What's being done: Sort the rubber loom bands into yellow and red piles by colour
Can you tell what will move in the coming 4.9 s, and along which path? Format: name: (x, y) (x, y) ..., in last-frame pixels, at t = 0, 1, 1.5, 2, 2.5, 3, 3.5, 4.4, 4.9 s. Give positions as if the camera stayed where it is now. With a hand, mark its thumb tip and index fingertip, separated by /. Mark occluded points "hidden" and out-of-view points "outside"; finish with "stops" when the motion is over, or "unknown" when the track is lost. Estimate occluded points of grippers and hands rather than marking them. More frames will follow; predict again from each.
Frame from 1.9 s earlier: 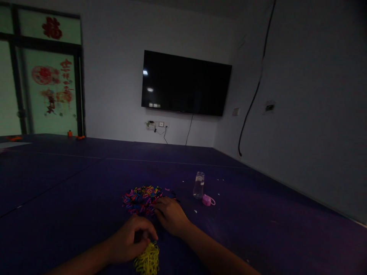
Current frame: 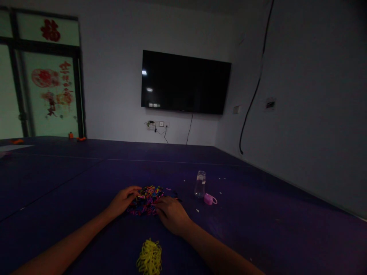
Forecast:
left hand: (137, 194)/(142, 190) (135, 199)/(141, 195) (136, 197)/(140, 199) (135, 200)/(138, 203) (135, 202)/(137, 204) (139, 194)/(138, 197) (134, 192)/(132, 197) (143, 199)/(142, 204) (141, 198)/(143, 202)

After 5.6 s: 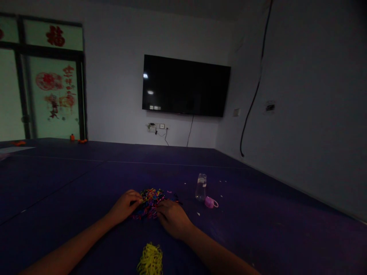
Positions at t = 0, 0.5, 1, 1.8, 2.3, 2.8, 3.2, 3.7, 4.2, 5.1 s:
yellow loom band: (142, 202) (142, 203) (142, 202) (155, 259) hidden hidden hidden hidden hidden hidden
left hand: (142, 200)/(144, 204) (143, 203)/(144, 209) (143, 201)/(145, 205) (156, 264)/(161, 259) (132, 185)/(130, 200) unknown

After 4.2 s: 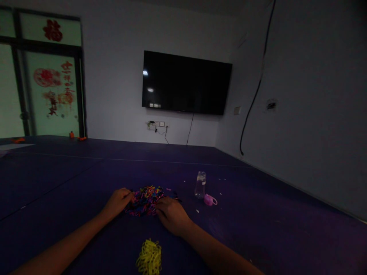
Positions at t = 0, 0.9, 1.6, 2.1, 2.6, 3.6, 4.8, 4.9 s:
yellow loom band: hidden hidden (142, 198) (152, 242) hidden hidden hidden hidden
left hand: (135, 193)/(134, 205) (137, 194)/(137, 202) (143, 199)/(143, 200) (156, 238)/(154, 243) (137, 196)/(143, 194) (143, 199)/(145, 200) (144, 201)/(145, 193) (144, 200)/(145, 193)

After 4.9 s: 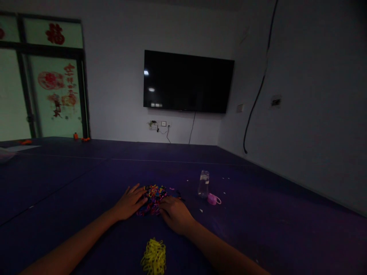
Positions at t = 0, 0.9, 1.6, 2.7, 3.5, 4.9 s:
yellow loom band: hidden hidden hidden hidden (145, 195) (167, 249)
left hand: (147, 200)/(148, 192) (146, 200)/(146, 194) (145, 190)/(150, 200) (141, 194)/(145, 196) (146, 191)/(149, 197) (144, 197)/(147, 198)

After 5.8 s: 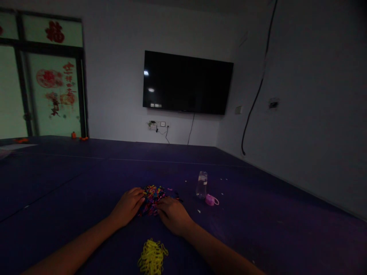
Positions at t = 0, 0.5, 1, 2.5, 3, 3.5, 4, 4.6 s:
yellow loom band: hidden hidden hidden hidden (141, 198) (141, 199) (139, 194) (153, 214)
left hand: (144, 198)/(148, 197) (145, 200)/(149, 201) (144, 201)/(149, 198) (140, 195)/(143, 195) (141, 198)/(143, 200) (140, 200)/(144, 202) (139, 193)/(142, 195) (154, 214)/(156, 215)

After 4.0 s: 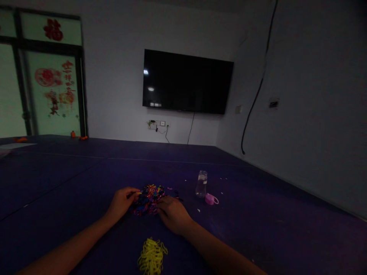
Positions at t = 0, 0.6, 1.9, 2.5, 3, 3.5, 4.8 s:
yellow loom band: (139, 193) (153, 214) hidden hidden hidden hidden hidden
left hand: (139, 193)/(141, 194) (153, 213)/(156, 214) (145, 204)/(149, 197) (146, 205)/(150, 199) (142, 201)/(145, 200) (144, 203)/(149, 199) (145, 203)/(149, 197)

